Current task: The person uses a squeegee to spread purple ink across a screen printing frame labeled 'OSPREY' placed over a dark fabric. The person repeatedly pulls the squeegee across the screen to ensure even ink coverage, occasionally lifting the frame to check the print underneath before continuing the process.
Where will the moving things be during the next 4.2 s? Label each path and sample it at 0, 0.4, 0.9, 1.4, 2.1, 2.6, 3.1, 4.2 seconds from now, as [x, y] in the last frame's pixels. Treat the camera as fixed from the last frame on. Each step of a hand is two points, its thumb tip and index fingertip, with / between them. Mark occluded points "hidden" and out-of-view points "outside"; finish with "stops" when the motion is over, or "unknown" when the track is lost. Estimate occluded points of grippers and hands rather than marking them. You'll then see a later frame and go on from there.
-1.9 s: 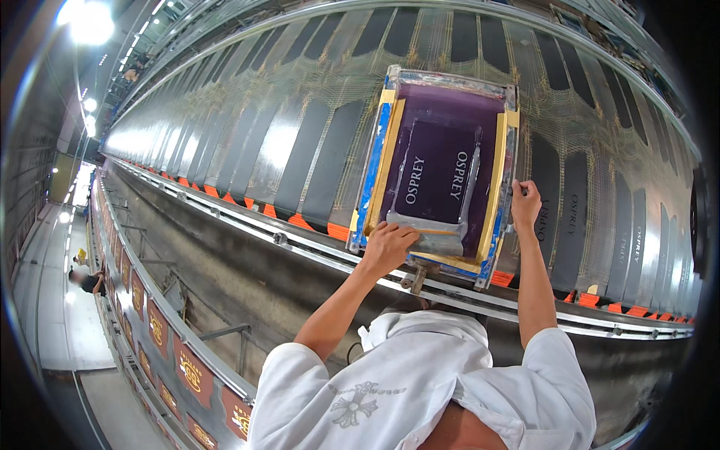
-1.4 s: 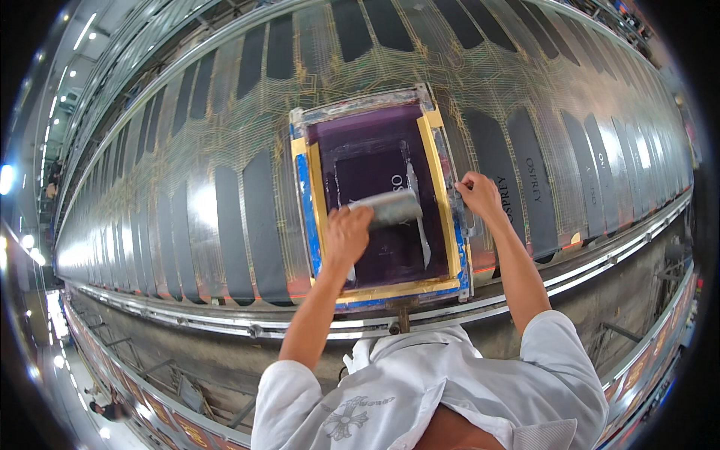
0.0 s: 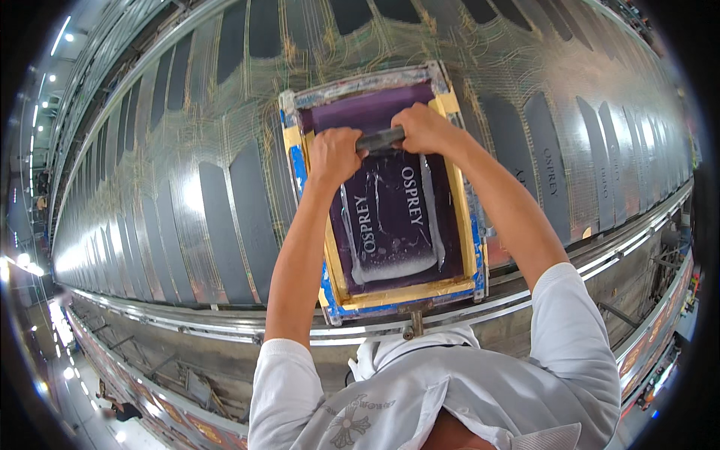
purple OSPREY screen printing frame: [380, 189] [380, 189] [392, 190] [307, 196] [265, 207] [254, 220] stops
gray ink-coated squeegee: [378, 139] [400, 222] [408, 267] [325, 271] [258, 264] [232, 188] [263, 286] [263, 287]
left hand: [365, 153]/[359, 142] [382, 230]/[380, 223] [388, 277]/[393, 267] [313, 284]/[313, 268] [243, 280]/[247, 267] [223, 197]/[219, 186] [247, 293]/[249, 285] [250, 292]/[250, 283]
right hand: [403, 146]/[402, 139] [427, 223]/[422, 214] [487, 161]/[493, 160] [405, 163]/[411, 167] [327, 198]/[338, 197] [243, 197]/[248, 178] [290, 293]/[278, 279] [272, 297]/[272, 281]

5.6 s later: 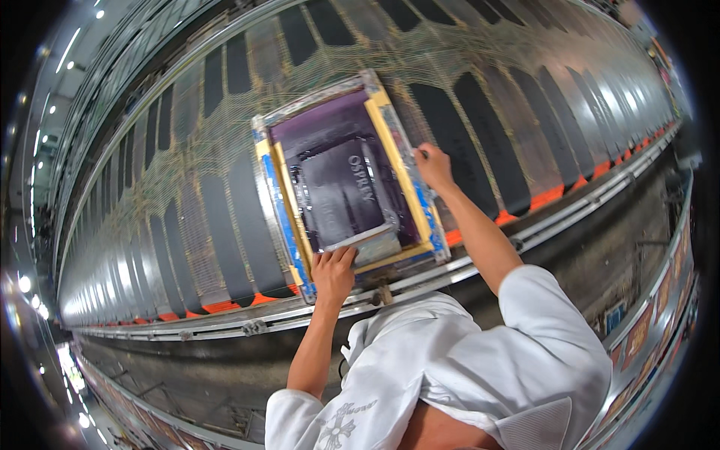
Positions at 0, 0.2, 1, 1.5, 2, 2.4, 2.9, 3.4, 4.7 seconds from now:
purple OSPREY screen printing frame: [347, 186] [341, 185] [338, 186] [338, 186] [338, 186] [344, 186] [262, 215] [247, 227] [246, 226]
gray ink-coated squeegee: [362, 246] [337, 185] [366, 247] [328, 144] [358, 224] [364, 249] [287, 267] [259, 290] [244, 240]
left hand: [345, 266]/[353, 250] [320, 204]/[326, 190] [349, 262]/[352, 249] [319, 155]/[312, 146] [341, 236]/[339, 226] [344, 264]/[348, 250] [273, 285]/[274, 269] [249, 302]/[252, 292] [232, 250]/[233, 239]
right hand: [413, 150]/[418, 152] [410, 159]/[420, 157] [392, 249]/[383, 238] [348, 143]/[347, 137] [384, 222]/[373, 213] [418, 143]/[427, 146] [331, 176]/[339, 178] [303, 189]/[313, 191] [265, 239]/[256, 228]

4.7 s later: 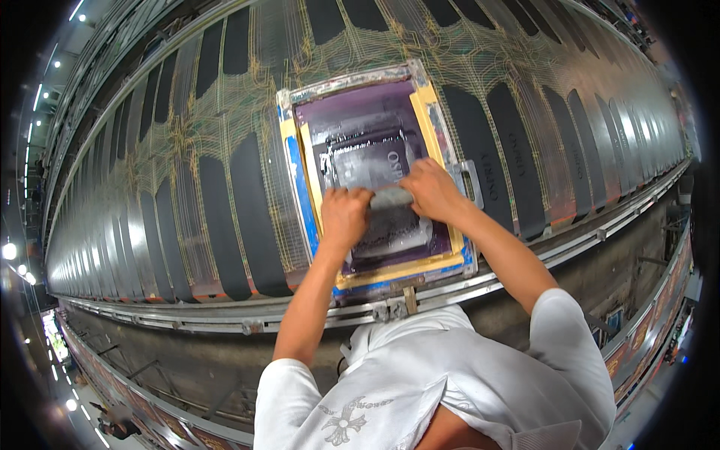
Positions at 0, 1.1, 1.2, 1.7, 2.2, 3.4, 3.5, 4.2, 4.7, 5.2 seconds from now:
purple OSPREY screen printing frame: [374, 180] [374, 180] [376, 176] [311, 189] [249, 211] [240, 214] [240, 214] [240, 214] [240, 214] [234, 217]
gray ink-coated squeegee: [385, 198] [395, 245] [392, 247] [326, 258] [257, 295] [256, 275] [255, 273] [235, 170] [259, 274] [241, 280]
left hand: [362, 208]/[369, 195] [376, 264]/[381, 242] [371, 265]/[377, 243] [309, 276]/[311, 256] [246, 306]/[245, 295] [243, 285]/[245, 274] [243, 283]/[245, 271] [227, 181]/[223, 168] [245, 285]/[245, 271] [232, 291]/[230, 279]
right hand: [413, 200]/[405, 185] [440, 178]/[452, 161] [467, 153]/[472, 156] [401, 159]/[404, 165] [318, 183]/[327, 184] [280, 281]/[270, 267] [281, 280]/[271, 266] [249, 172]/[253, 163] [271, 257]/[275, 238] [296, 179]/[309, 183]

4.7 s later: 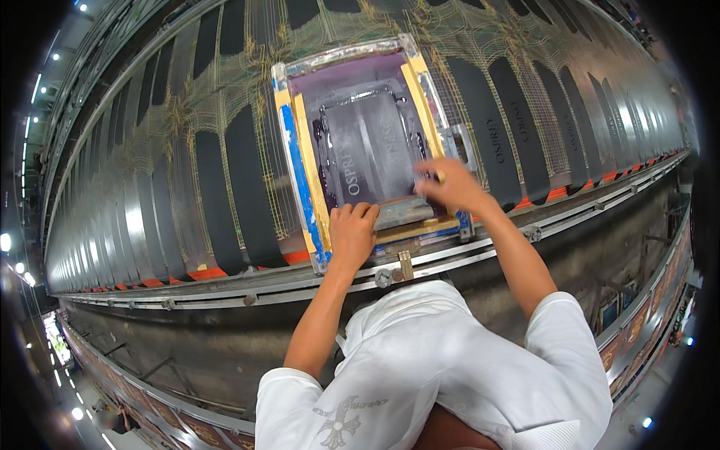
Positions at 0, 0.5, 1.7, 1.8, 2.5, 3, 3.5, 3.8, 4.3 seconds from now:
purple OSPREY screen printing frame: [367, 148] [359, 147] [238, 183] [238, 183] [238, 183] [238, 183] [238, 183] [238, 183] [228, 182]
gray ink-coated squeegee: [395, 213] [377, 218] [222, 160] [226, 153] [247, 232] [231, 137] [250, 242] [249, 247] [241, 242]
left hand: [369, 230]/[376, 209] [357, 237]/[361, 218] [217, 167]/[217, 161] [216, 162]/[215, 154] [234, 241]/[235, 228] [223, 145]/[221, 135] [237, 252]/[238, 240] [239, 262]/[238, 247] [227, 259]/[227, 242]
right hand: [420, 188]/[420, 168] [449, 108]/[456, 116] [228, 154]/[241, 139] [236, 156]/[243, 140] [269, 230]/[264, 221] [246, 135]/[250, 126] [260, 250]/[261, 232] [308, 149]/[323, 144] [304, 151]/[311, 155]

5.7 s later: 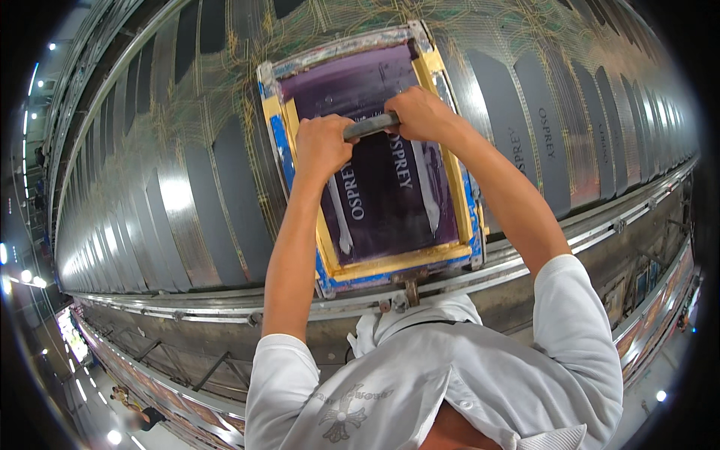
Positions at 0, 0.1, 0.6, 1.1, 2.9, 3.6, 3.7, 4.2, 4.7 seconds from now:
purple OSPREY screen printing frame: [371, 160] [371, 160] [371, 160] [371, 160] [234, 194] [215, 207] stops
gray ink-coated squeegee: [368, 126] [382, 172] [373, 136] [366, 115] [246, 241] [225, 179] [242, 218] [227, 184] [222, 166]
left hand: [350, 142]/[353, 132] [359, 187]/[365, 174] [351, 151]/[354, 137] [349, 127]/[350, 121] [235, 258]/[236, 244] [219, 194]/[218, 183] [227, 229]/[228, 220] [216, 193]/[215, 186] [215, 176]/[214, 168]
right hand: [394, 130]/[397, 121] [411, 172]/[410, 163] [398, 138]/[399, 127] [389, 120]/[394, 111] [319, 166]/[329, 165] [243, 185]/[246, 177] [263, 221]/[261, 212] [246, 183]/[244, 176] [239, 170]/[241, 164]

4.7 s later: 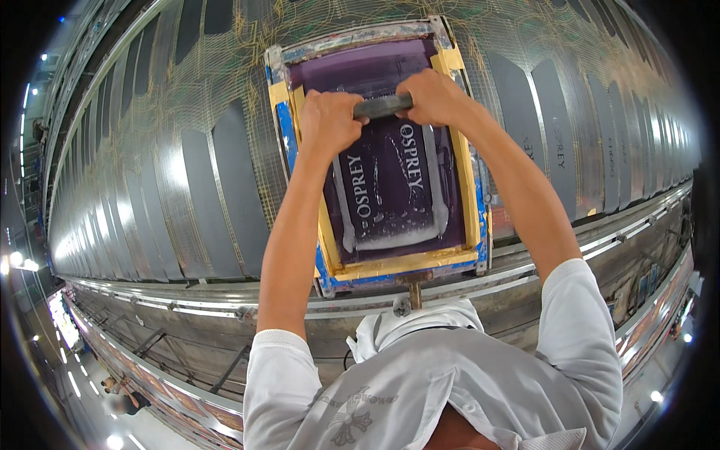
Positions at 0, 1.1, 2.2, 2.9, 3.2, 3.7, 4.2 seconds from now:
purple OSPREY screen printing frame: [380, 157] [286, 175] [242, 183] [242, 183] [242, 183] [242, 183] [250, 181]
gray ink-coated squeegee: [380, 107] [315, 246] [221, 149] [248, 232] [225, 137] [244, 201] [255, 257]
left hand: [364, 119]/[363, 108] [293, 263]/[295, 247] [212, 160]/[208, 148] [228, 235]/[229, 225] [214, 150]/[209, 138] [230, 214]/[228, 204] [238, 263]/[241, 253]
right hand: [408, 117]/[410, 111] [403, 138]/[408, 139] [232, 153]/[240, 136] [273, 228]/[266, 217] [244, 140]/[248, 130] [269, 204]/[266, 196] [333, 150]/[347, 149]

